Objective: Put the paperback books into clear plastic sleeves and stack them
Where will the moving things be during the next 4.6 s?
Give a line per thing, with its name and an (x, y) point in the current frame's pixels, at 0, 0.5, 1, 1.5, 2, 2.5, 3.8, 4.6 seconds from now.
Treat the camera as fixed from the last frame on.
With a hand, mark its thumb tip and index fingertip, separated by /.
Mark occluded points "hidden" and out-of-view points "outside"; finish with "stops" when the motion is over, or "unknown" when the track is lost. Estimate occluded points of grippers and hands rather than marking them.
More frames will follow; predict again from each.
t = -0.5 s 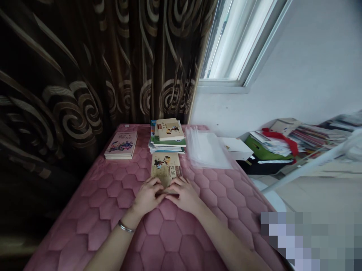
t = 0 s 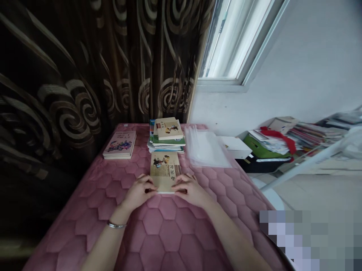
left hand: (158, 192)/(159, 191) (149, 191)/(154, 190) (160, 193)/(160, 192) (153, 193)/(159, 190) (154, 194)/(159, 190) (166, 190)/(167, 187) (149, 173)/(156, 172) (153, 180)/(155, 181)
right hand: (174, 193)/(171, 191) (183, 193)/(176, 190) (163, 194)/(166, 190) (179, 192)/(171, 189) (183, 190)/(173, 189) (166, 156)/(166, 155) (183, 167)/(185, 172) (171, 180)/(173, 183)

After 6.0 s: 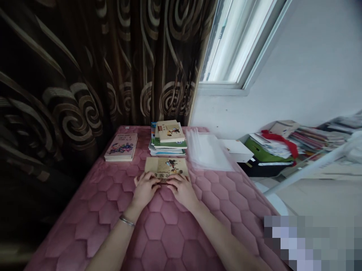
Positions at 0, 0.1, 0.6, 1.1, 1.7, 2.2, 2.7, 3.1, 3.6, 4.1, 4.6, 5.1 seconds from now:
beige illustrated paperback in clear sleeve: (166, 169) (166, 169) (166, 172) (166, 171) (168, 180) (168, 180) (170, 170) (170, 168) (169, 175) (171, 167) (167, 173) (167, 180)
left hand: (157, 184)/(159, 182) (152, 184)/(155, 182) (143, 183)/(148, 180) (154, 186)/(151, 183) (153, 180)/(150, 181) (157, 173)/(154, 175) (154, 173)/(154, 168) (155, 164)/(155, 160) unknown
right hand: (169, 184)/(166, 184) (174, 184)/(168, 185) (187, 186)/(178, 186) (171, 163)/(170, 160) (175, 168)/(180, 172) (178, 173)/(180, 182) (183, 173)/(184, 173) (184, 168)/(183, 169) (180, 165)/(176, 170) (184, 172)/(184, 168) (180, 167)/(178, 171) (176, 175)/(177, 182)

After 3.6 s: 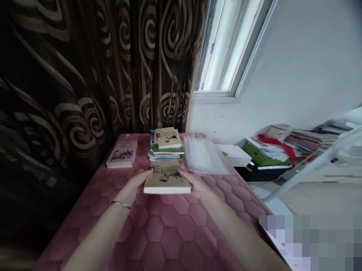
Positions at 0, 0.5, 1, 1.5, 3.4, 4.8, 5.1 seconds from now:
beige illustrated paperback in clear sleeve: (167, 179) (169, 171) (166, 177) (166, 184) (122, 151) stops
right hand: (177, 169)/(174, 174) (182, 176)/(182, 172) (178, 171)/(177, 175) (175, 179)/(175, 186) unknown

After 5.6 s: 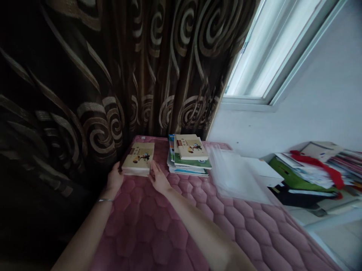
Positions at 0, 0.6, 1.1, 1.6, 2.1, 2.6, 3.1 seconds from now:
clear plastic sleeve: hidden hidden (236, 171) (235, 173) (234, 173) (230, 189) (196, 216)
left hand: (122, 171)/(120, 163) (181, 215)/(182, 206) (181, 214)/(182, 207) (181, 216)/(183, 209) (181, 216)/(183, 210) (173, 208)/(177, 204) (176, 212)/(178, 206)
right hand: (151, 176)/(151, 161) (212, 214)/(203, 210) (235, 182)/(237, 179) (234, 183)/(236, 185) (237, 181)/(236, 184) (224, 211)/(214, 207) (218, 212)/(219, 218)

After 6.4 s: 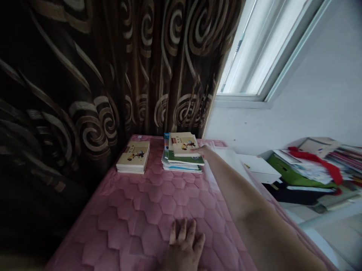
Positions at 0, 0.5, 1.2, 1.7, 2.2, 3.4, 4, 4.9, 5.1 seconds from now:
beige illustrated paperback: hidden hidden (186, 148) (210, 220) (207, 223) stops
clear plastic sleeve: (184, 224) (184, 226) (183, 233) (176, 223) stops
left hand: outside/(206, 233) outside/(204, 232) (209, 270)/(199, 229) (185, 248)/(196, 249) (192, 254)/(185, 209) (190, 251)/(184, 211) (192, 254)/(186, 212) (191, 252)/(185, 211) (190, 250)/(185, 210)

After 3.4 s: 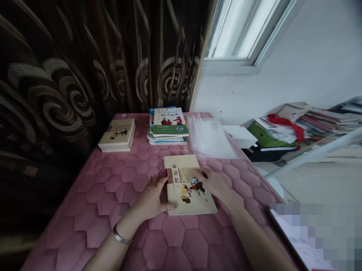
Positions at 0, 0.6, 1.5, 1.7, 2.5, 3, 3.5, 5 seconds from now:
beige illustrated paperback: (188, 184) (188, 184) (188, 185) (188, 185) (187, 184) (187, 184) (187, 184) (169, 198)
clear plastic sleeve: (162, 188) (162, 188) (162, 188) (162, 188) (162, 188) (162, 188) (162, 188) (169, 170)

